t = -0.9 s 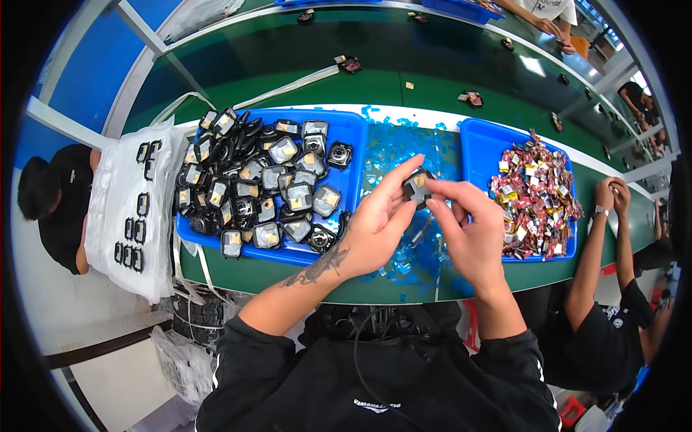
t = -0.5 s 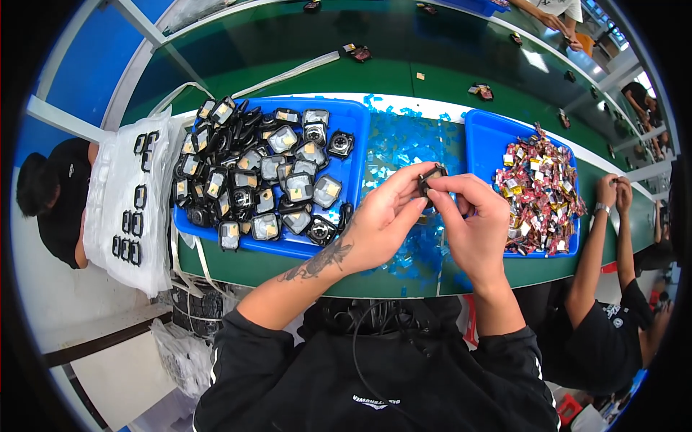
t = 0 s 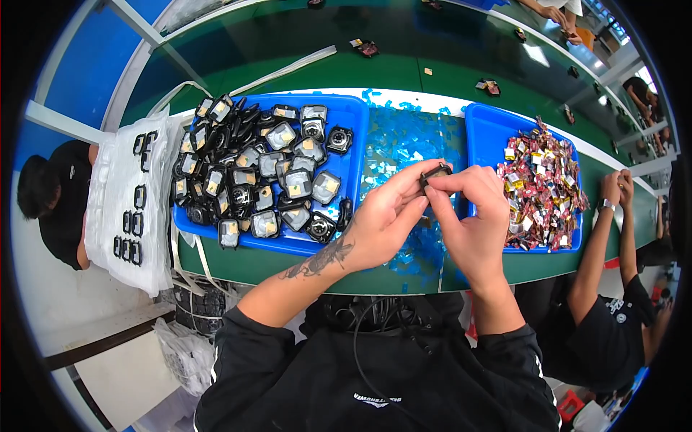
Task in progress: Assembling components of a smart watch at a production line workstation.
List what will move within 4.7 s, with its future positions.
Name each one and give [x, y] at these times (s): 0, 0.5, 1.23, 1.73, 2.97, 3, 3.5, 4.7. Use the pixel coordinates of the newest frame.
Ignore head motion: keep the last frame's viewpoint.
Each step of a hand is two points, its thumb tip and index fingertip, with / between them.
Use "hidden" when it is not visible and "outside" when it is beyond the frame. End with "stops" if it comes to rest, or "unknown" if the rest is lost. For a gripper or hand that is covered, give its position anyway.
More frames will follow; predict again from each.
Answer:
black smartwatch case: [435, 176] [433, 174] [433, 193] [434, 195] [406, 69] [407, 65] [463, 80] [463, 80]
red circuit board with battery: hidden [443, 201] [444, 215] [441, 211] [409, 59] [408, 57] [461, 75] [461, 75]
black smartwatch case: [338, 139] [338, 139] [338, 139] [338, 139] hidden hidden hidden [410, 188]
left hand: [424, 202]/[436, 163] [422, 198]/[431, 153] [430, 219]/[437, 205] [428, 216]/[443, 178] [350, 154]/[354, 127] [350, 157]/[354, 129] [341, 148]/[337, 116] [406, 181]/[409, 173]
right hand: [436, 191]/[439, 187] [448, 202]/[467, 173] [449, 218]/[457, 206] [449, 207]/[465, 188] [414, 82]/[422, 68] [406, 76]/[418, 65] [409, 127]/[405, 109] [505, 174]/[509, 171]

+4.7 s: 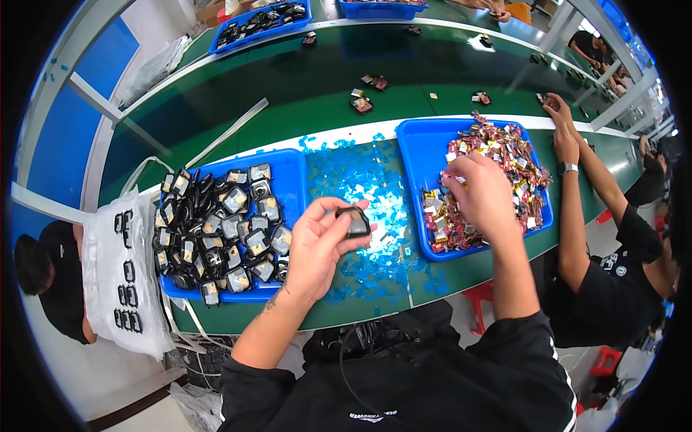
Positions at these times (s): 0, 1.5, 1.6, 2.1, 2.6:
black smartwatch case: [354, 221] [365, 210] [366, 211] [354, 211] [355, 203]
left hand: [351, 215]/[354, 206] [394, 226]/[393, 224] [394, 229]/[392, 225] [382, 221]/[384, 221] [364, 213]/[362, 178]
right hand: [453, 179]/[456, 175] [410, 211]/[413, 204] [409, 209]/[410, 206] [409, 210]/[399, 190] [412, 220]/[416, 214]

